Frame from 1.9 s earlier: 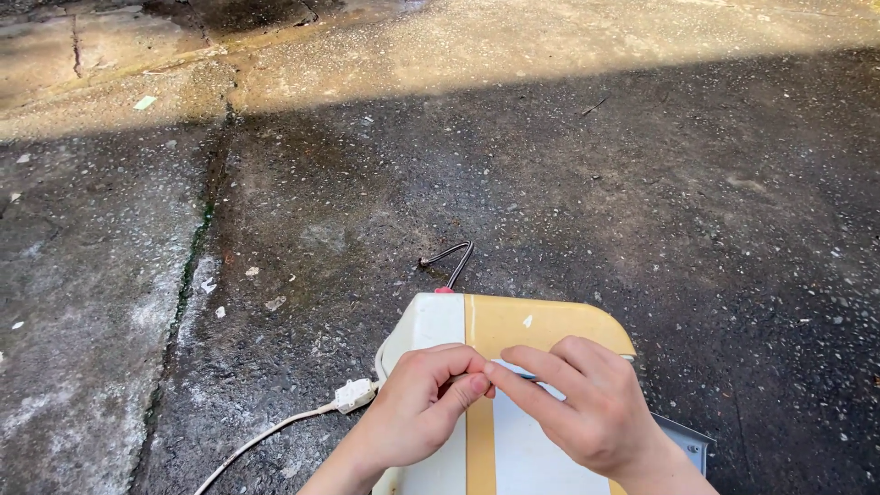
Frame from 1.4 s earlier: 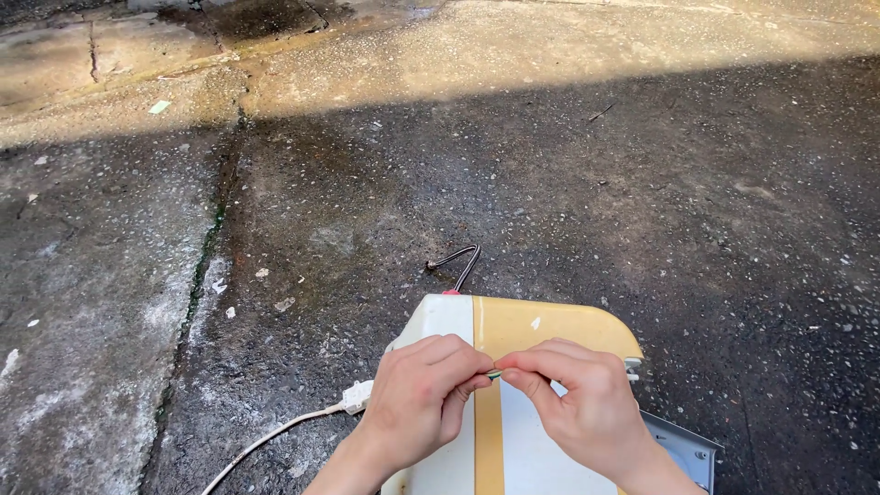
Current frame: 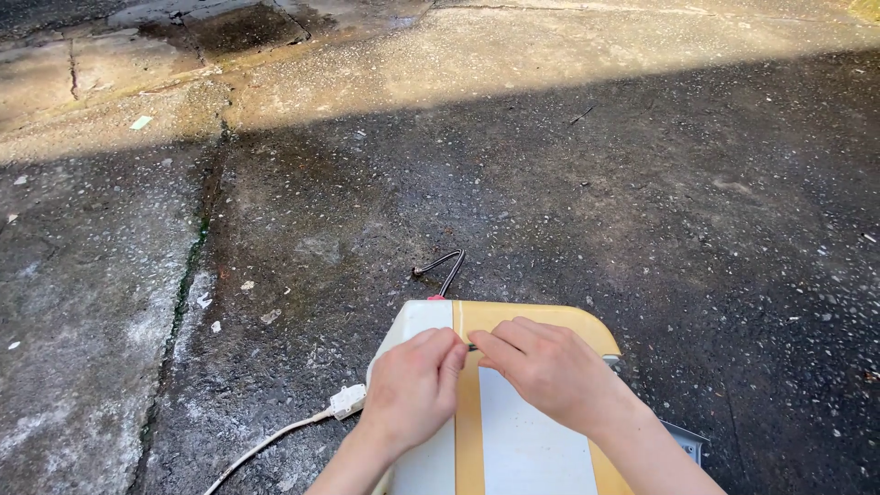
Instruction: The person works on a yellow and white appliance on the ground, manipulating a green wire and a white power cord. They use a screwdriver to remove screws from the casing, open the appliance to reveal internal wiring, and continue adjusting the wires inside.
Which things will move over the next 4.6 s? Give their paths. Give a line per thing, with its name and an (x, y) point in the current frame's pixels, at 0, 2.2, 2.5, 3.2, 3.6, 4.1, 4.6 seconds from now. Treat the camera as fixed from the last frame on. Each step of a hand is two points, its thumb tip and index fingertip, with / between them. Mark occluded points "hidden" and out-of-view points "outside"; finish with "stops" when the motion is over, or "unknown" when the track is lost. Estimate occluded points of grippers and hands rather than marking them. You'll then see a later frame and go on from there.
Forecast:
yellow and white appliance: (495, 412) (497, 392) (484, 379) (472, 352) (477, 343) (467, 348) (465, 353)
white power cord with green wire end: (346, 401) (342, 403) (333, 414) (322, 422) stops
left hand: (455, 347)/(446, 365) (398, 305)/(408, 300) (368, 352)/(338, 355) outside unknown
right hand: (489, 358)/(478, 341) (643, 417)/(626, 420) (632, 238)/(615, 253) (536, 340)/(546, 290) (421, 257)/(441, 218) (415, 256)/(452, 234) (418, 261)/(462, 236)

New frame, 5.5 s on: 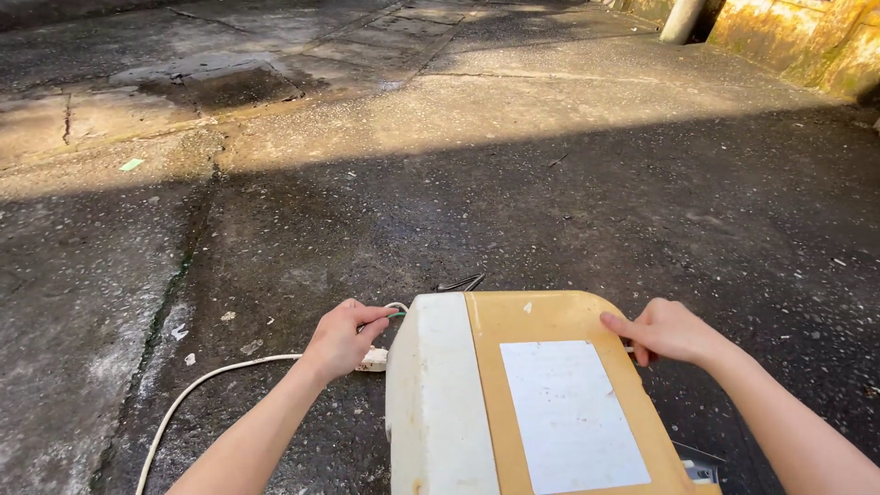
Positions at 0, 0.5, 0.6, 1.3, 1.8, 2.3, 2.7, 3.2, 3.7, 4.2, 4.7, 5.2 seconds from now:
white power cord with green wire end: (371, 360) (371, 355) (371, 353) (249, 364) (251, 365) (272, 361) (280, 362) (310, 362) (291, 363) (286, 364) (355, 357) (342, 363)
left hand: (382, 323)/(390, 313) (389, 308)/(396, 306) (388, 307)/(397, 303) (357, 339)/(361, 340) (350, 374)/(357, 367) (354, 374)/(360, 369) (356, 376)/(363, 377) (360, 374)/(367, 378) (363, 373)/(369, 368) (378, 365)/(375, 364) (370, 375)/(337, 357) (360, 382)/(339, 378)
right hand: (598, 319)/(637, 365) (615, 334)/(610, 315) (614, 332)/(609, 314) (558, 271)/(558, 266) (549, 266)/(548, 265) (554, 266)/(543, 265) (554, 266)/(541, 268) (554, 266)/(542, 262) (551, 269)/(550, 262) (552, 269)/(548, 263) (483, 256)/(479, 234) (354, 386)/(367, 374)

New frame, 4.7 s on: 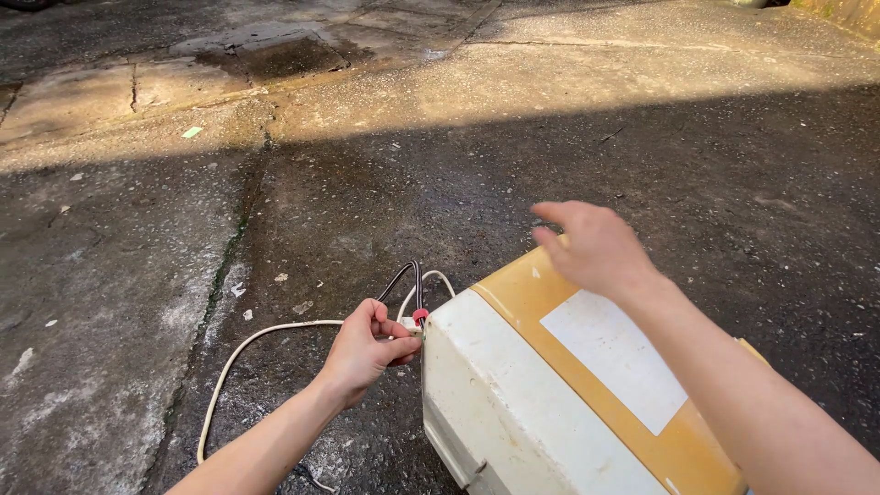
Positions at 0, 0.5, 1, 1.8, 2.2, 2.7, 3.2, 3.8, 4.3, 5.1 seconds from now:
yellow and white appliance: (580, 378) (580, 378) (580, 378) (580, 378) (585, 374) (591, 382) (599, 383) (595, 388) (599, 389) (557, 364)
white power cord with green wire end: (406, 325) (394, 329) (392, 331) (403, 335) (410, 332) (425, 329) (425, 327) (425, 329) (425, 328) (362, 320)
left hand: (420, 342)/(388, 323) (410, 348)/(390, 343) (383, 355)/(384, 375) (398, 353)/(400, 345) (408, 348)/(411, 360) (423, 327)/(424, 337) (421, 302)/(423, 311) (426, 312)/(431, 310) (426, 312)/(428, 310) (434, 316)/(436, 323)
right hand: (542, 230)/(537, 208) (405, 351)/(417, 341) (429, 332)/(428, 350) (474, 225)/(473, 227) (617, 279)/(603, 286) (654, 303)/(628, 268) (679, 302)/(638, 262) (661, 325)/(643, 270) (661, 322)/(641, 273) (438, 285)/(463, 302)

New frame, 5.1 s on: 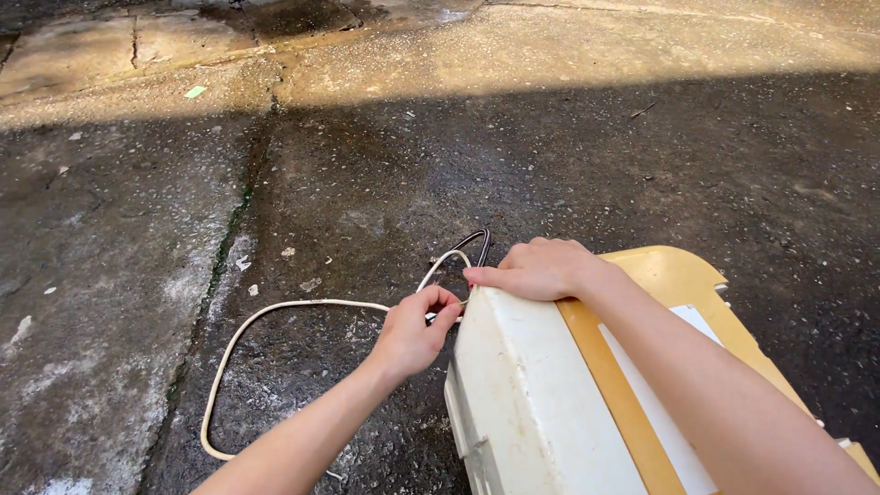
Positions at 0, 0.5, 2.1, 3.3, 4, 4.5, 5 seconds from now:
yellow and white appliance: (619, 385) (634, 420) (785, 440) (657, 364) (663, 363) stops
white power cord with green wire end: (378, 307) (418, 312) (459, 310) (462, 320) (454, 318) (462, 317) (465, 316)
left hand: (458, 307)/(459, 314) (475, 411)/(473, 418) (748, 413)/(797, 384) (495, 289)/(490, 265) (480, 275)/(484, 288) (430, 261)/(471, 262) (458, 305)/(462, 287)
right hand: (466, 274)/(491, 293) (518, 441)/(541, 379) outside/(815, 359) (506, 286)/(511, 285) (520, 275)/(514, 278) (525, 269)/(512, 269) (524, 269)/(511, 269)

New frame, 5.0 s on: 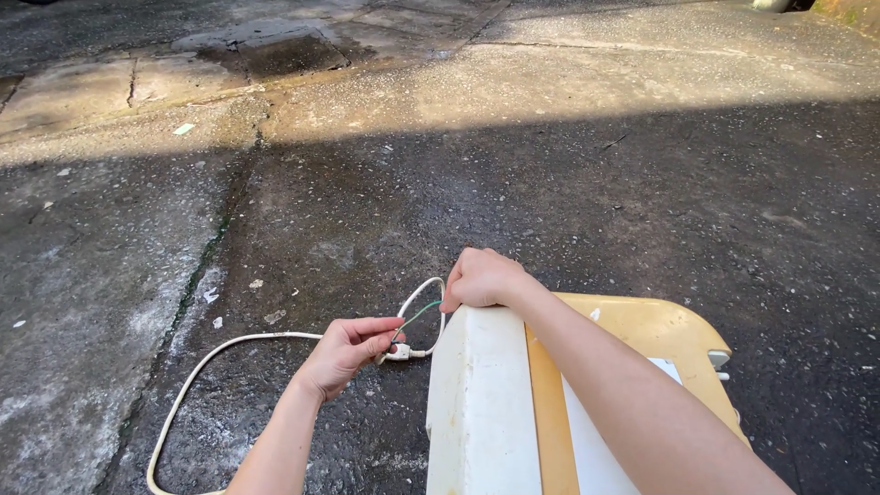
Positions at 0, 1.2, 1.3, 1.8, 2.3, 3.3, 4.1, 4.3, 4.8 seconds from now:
yellow and white appliance: (571, 399) (596, 423) (608, 423) (605, 427) (607, 424) (599, 416) (595, 406) (601, 408) (622, 420)
white power cord with green wire end: (396, 352) (403, 356) (404, 356) (402, 358) (405, 357) (398, 352) (413, 352) stops
left hand: (392, 341)/(400, 321) (415, 312)/(420, 305) (418, 314)/(424, 307) (404, 312)/(390, 322) (433, 301)/(429, 321) (433, 300)/(439, 295) (450, 298)/(454, 302) (459, 293)/(462, 303) (459, 291)/(466, 290)
right hand: (448, 305)/(439, 305) (452, 310)/(449, 308) (452, 310)/(452, 308) (449, 313)/(452, 311) (445, 304)/(438, 303) (450, 277)/(448, 285) (709, 398)/(692, 385) (725, 405)/(699, 376) (726, 416)/(689, 371)

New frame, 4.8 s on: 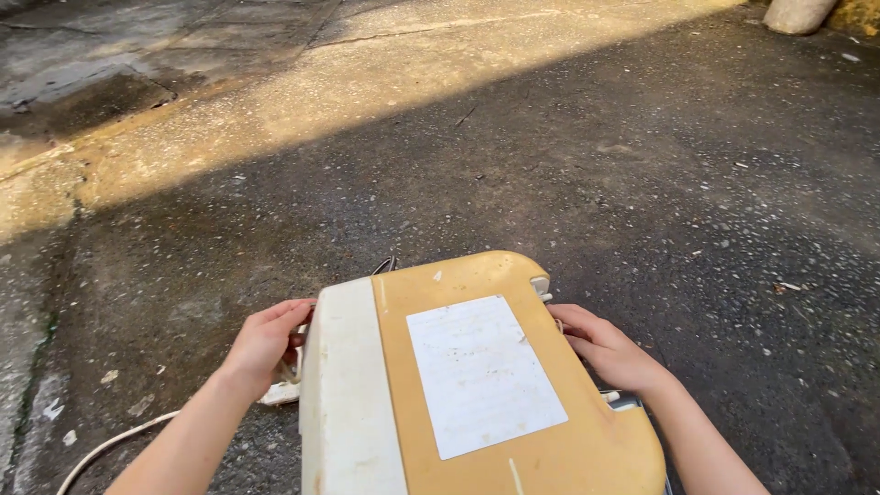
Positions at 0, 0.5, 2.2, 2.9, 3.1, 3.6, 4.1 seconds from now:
yellow and white appliance: (467, 382) (356, 424) (299, 457) stops
white power cord with green wire end: (279, 395) (65, 472) outside outside outside outside outside
blue and grey screwdriver: hidden hidden hidden hidden hidden (404, 157) (16, 351)
left hand: (306, 310)/(318, 305) (176, 390)/(196, 390) (108, 435)/(136, 421) (129, 426)/(141, 418) (132, 430)/(131, 417) (141, 421)/(141, 416) (105, 430)/(129, 401)
right hand: (568, 338)/(534, 310) (465, 342)/(436, 334) unknown

